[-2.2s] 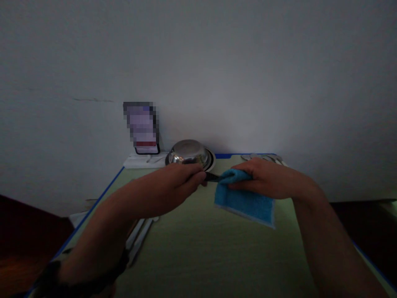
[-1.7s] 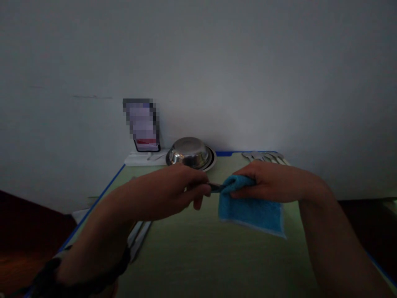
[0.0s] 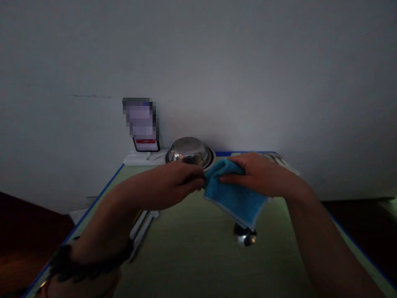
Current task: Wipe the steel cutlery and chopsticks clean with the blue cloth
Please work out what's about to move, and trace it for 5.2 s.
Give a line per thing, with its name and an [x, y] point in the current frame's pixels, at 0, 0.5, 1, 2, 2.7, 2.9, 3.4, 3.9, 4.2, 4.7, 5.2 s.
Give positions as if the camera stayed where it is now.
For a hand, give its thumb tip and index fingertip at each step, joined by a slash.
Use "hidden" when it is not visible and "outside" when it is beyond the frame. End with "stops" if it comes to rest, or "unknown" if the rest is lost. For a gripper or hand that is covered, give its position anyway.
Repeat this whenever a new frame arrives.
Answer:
long steel spoon: [222, 204] [212, 171] [211, 173] [210, 176] [216, 172] [217, 171] [214, 188] [217, 178] [207, 185] [209, 180] [210, 174]
left hand: [204, 182]/[201, 190] [198, 163]/[194, 173] unknown
right hand: [223, 176]/[224, 176] [216, 188]/[214, 188] [232, 176]/[231, 174] [220, 180]/[217, 178] [241, 134]/[231, 129] [233, 172]/[225, 170] [224, 202]/[216, 200] [236, 191]/[229, 185] [217, 198]/[217, 197] [215, 185]/[219, 187] [214, 188]/[217, 187]

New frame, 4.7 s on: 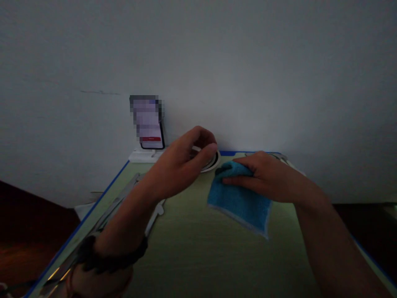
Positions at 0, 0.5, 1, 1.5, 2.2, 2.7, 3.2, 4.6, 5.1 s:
long steel spoon: [217, 178] [218, 173] [220, 168] [210, 157] [231, 198] hidden hidden hidden [234, 201]
left hand: [218, 144]/[218, 141] [224, 175]/[214, 179] [201, 162]/[191, 170] [181, 145]/[174, 160] [233, 210]/[235, 219] [234, 206]/[233, 225] [233, 205]/[234, 223] [229, 210]/[231, 222] [234, 207]/[231, 225]
right hand: [223, 183]/[227, 185] [223, 187]/[224, 186] [230, 179]/[229, 176] [237, 158]/[234, 161] [242, 184]/[241, 176] [240, 181]/[237, 183] [240, 182]/[237, 183] [243, 179]/[246, 193] [245, 190]/[243, 186]

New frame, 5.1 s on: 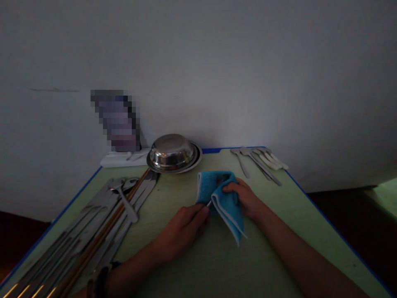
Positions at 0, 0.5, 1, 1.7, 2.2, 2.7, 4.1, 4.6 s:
left hand: [209, 207]/[207, 227] [209, 210]/[208, 226] [210, 211]/[210, 227] [213, 211]/[214, 227] stops
right hand: [223, 188]/[222, 184] [222, 188]/[222, 187] [218, 183]/[217, 189] [218, 182]/[216, 188] [217, 183]/[216, 188] [219, 187]/[219, 184] [218, 187]/[219, 185] [219, 177]/[224, 191]

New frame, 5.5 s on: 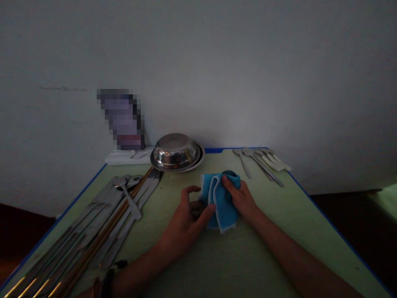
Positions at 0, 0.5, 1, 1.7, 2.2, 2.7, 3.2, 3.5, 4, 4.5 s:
left hand: [213, 202]/[202, 191] [212, 210]/[209, 205] [212, 210]/[210, 204] [213, 210]/[210, 205] [210, 205]/[206, 200] [213, 210]/[212, 204] [210, 205]/[208, 190] [206, 204]/[209, 193] [192, 211]/[197, 221] [202, 215]/[206, 228]
right hand: [223, 178]/[228, 191] [217, 182]/[223, 192] [216, 182]/[224, 193] [216, 182]/[224, 194] [222, 186]/[227, 160] [223, 179]/[225, 185] [234, 169]/[231, 170] [229, 174]/[226, 175] [229, 191]/[225, 189] [231, 176]/[226, 183]

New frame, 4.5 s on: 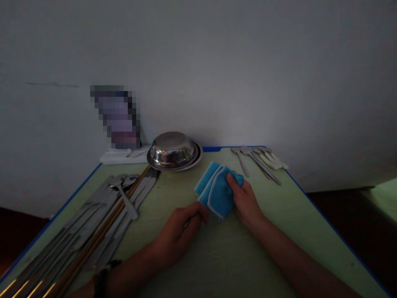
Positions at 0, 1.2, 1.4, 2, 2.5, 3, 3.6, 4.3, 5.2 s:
long steel spoon: [213, 198] [219, 192] [240, 197] [218, 209] [204, 166] [226, 198] [252, 155] [251, 151] [255, 160]
left hand: [200, 216]/[204, 228] [205, 215]/[209, 210] [197, 204]/[196, 208] [200, 201]/[197, 212] [169, 178]/[175, 194] [189, 193]/[183, 205] [202, 201]/[199, 206] [204, 206]/[201, 213] [206, 208]/[202, 216]
right hand: [228, 176]/[224, 183] [232, 171]/[228, 172] [236, 168]/[233, 172] [226, 215]/[229, 217] [241, 204]/[235, 200] [264, 174]/[233, 196] [257, 162]/[252, 155] [266, 159]/[253, 160] [265, 165]/[261, 162]

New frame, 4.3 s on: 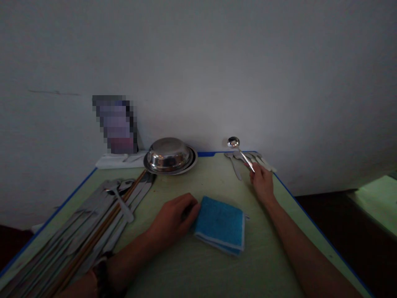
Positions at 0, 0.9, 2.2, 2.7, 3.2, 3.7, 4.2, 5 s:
long steel spoon: [243, 156] [247, 163] [247, 164] stops
right hand: [255, 163]/[244, 164] [255, 169]/[252, 166] [254, 172]/[255, 168] [254, 169]/[255, 169] [255, 169]/[256, 171] [255, 169]/[256, 169] [253, 168]/[255, 161] [241, 173]/[239, 167]

